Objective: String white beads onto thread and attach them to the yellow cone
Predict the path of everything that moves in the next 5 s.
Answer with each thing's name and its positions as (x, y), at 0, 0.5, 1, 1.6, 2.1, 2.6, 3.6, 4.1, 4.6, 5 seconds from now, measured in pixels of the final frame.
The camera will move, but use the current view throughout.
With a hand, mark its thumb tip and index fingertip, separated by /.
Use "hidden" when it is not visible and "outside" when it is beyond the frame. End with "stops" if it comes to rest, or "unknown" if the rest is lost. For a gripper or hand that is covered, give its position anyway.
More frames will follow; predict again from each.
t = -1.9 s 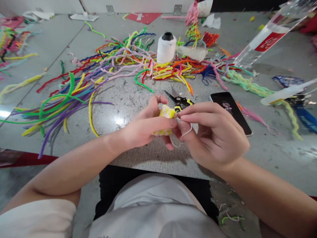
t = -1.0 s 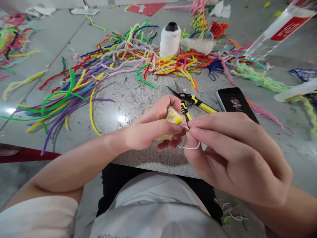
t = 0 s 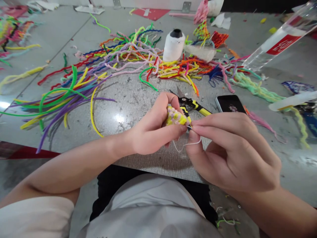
white thread with white beads: (189, 143) (189, 140) (191, 141) (189, 141) (188, 140) (188, 139) (190, 135) (186, 132) (190, 137) (189, 130)
left hand: (188, 127)/(174, 114) (187, 129)/(175, 115) (188, 128)/(175, 115) (188, 131)/(175, 115) (182, 125)/(174, 111) (191, 131)/(173, 110) (187, 133)/(176, 115) (186, 130)/(176, 115) (189, 137)/(175, 113) (189, 140)/(174, 115)
right hand: (192, 129)/(189, 132) (191, 128)/(189, 131) (193, 129)/(189, 131) (191, 128)/(186, 130) (190, 123)/(185, 126) (191, 122)/(184, 127) (191, 130)/(189, 134) (189, 128)/(187, 132) (191, 129)/(182, 130) (188, 127)/(187, 131)

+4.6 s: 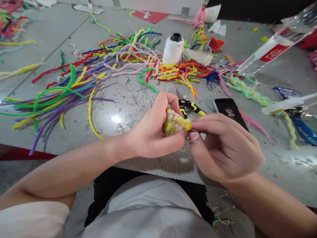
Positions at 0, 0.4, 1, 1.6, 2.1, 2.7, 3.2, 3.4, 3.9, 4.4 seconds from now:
white thread with white beads: (192, 139) (190, 132) (189, 136) (190, 135) (189, 136) (193, 138) (198, 136) (202, 133) (193, 134) (191, 138)
left hand: (190, 139)/(177, 115) (189, 142)/(175, 117) (189, 130)/(177, 115) (187, 133)/(180, 117) (184, 136)/(180, 120) (193, 138)/(177, 113) (185, 135)/(180, 115) (187, 146)/(176, 112) (197, 140)/(172, 116) (188, 135)/(174, 121)
right hand: (192, 131)/(184, 132) (189, 129)/(188, 133) (183, 124)/(187, 131) (184, 128)/(186, 134) (184, 130)/(184, 132) (180, 138)/(187, 133) (187, 132)/(191, 134) (191, 130)/(203, 129) (192, 128)/(194, 127) (192, 131)/(191, 133)

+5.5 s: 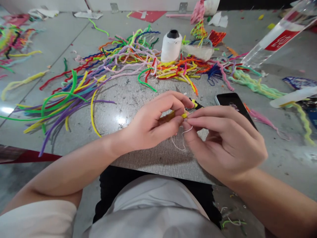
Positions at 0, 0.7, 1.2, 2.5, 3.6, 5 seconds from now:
yellow and pink woven cone: (172, 117) (172, 112) (175, 116) (175, 119) (174, 120) (173, 107)
left hand: (189, 122)/(179, 125) (186, 118)/(179, 121) (183, 125)/(181, 124) (182, 116)/(174, 118) (190, 114)/(175, 115) (182, 115)/(173, 101)
right hand: (186, 124)/(184, 127) (186, 120)/(183, 125) (188, 120)/(190, 129) (187, 114)/(178, 120) (186, 114)/(180, 116) (187, 105)/(183, 102)

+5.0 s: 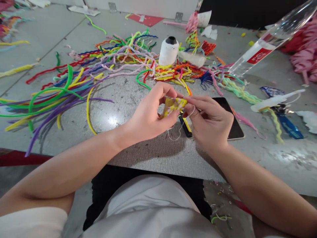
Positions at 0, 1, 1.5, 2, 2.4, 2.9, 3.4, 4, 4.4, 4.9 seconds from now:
yellow and pink woven cone: (173, 106) (173, 104) (172, 106) (172, 107) (172, 109) (174, 115) (174, 111) (173, 110) stops
white thread with white beads: (178, 130) (176, 130) (175, 131) (175, 132) (175, 134) (173, 135) (173, 134) (175, 133) stops
left hand: (181, 114)/(173, 101) (178, 113)/(170, 100) (174, 113)/(174, 104) (175, 114)/(175, 104) (176, 116)/(180, 106) (175, 118)/(188, 113) (178, 118)/(194, 103) (181, 120)/(189, 95) (182, 121)/(183, 95) (180, 120)/(179, 87)
right hand: (185, 105)/(182, 103) (187, 109)/(181, 107) (183, 109)/(183, 108) (184, 107)/(185, 107) (182, 108)/(190, 107) (183, 113)/(185, 110) (187, 113)/(187, 112) (182, 113)/(188, 111) (185, 116)/(177, 119) (184, 117)/(180, 115)

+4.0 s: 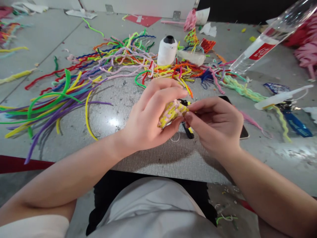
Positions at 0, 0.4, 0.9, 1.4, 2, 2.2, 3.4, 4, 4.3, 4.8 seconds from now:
yellow and pink woven cone: (172, 112) (169, 111) (171, 111) (168, 105) (169, 107) (169, 107) (172, 107) (163, 105) (168, 108) (169, 113)
white thread with white beads: (175, 137) (178, 135) (177, 135) (175, 126) (175, 129) (176, 129) (174, 128) (174, 125) (176, 100) (162, 94)
left hand: (182, 122)/(189, 97) (183, 123)/(182, 96) (181, 122)/(179, 88) (175, 114)/(170, 90) (179, 117)/(173, 100) (181, 118)/(171, 99) (180, 111)/(182, 104) (166, 93)/(164, 98) (162, 92)/(164, 96) (151, 71)/(151, 80)
right hand: (182, 115)/(189, 113) (186, 118)/(177, 122) (185, 118)/(181, 117) (188, 139)/(186, 145) (186, 113)/(183, 117) (185, 113)/(183, 118) (177, 112)/(179, 116) (180, 107)/(182, 112) (183, 103)/(185, 108) (176, 113)/(176, 115)

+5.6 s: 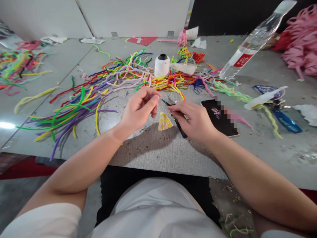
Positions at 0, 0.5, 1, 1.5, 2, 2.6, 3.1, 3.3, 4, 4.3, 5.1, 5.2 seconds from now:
yellow and pink woven cone: (164, 122) (167, 125) (169, 132) (169, 132) (169, 132) (170, 133) (167, 133) (166, 135) (168, 139) (168, 137) (168, 131) (168, 131)
white thread with white beads: (166, 106) (177, 111) (172, 121) (173, 123) (175, 122) (172, 118) (168, 113) (169, 119) (172, 130) (170, 123) (162, 103) (163, 104)
left hand: (163, 96)/(160, 99) (168, 109)/(165, 110) (177, 126)/(168, 129) (176, 125)/(171, 127) (167, 126)/(169, 127) (180, 124)/(169, 131) (175, 111)/(166, 124) (179, 118)/(169, 131) (183, 133)/(172, 143) (182, 126)/(170, 135) (171, 101)/(168, 111) (172, 103)/(170, 113)
right hand: (174, 113)/(166, 112) (174, 111)/(168, 111) (169, 117)/(169, 120) (166, 122)/(170, 121) (166, 121)/(173, 120) (178, 126)/(169, 108) (168, 123)/(167, 121) (164, 126)/(169, 130) (165, 133)/(159, 134) (165, 129)/(165, 132) (173, 113)/(172, 112) (173, 112)/(174, 111)

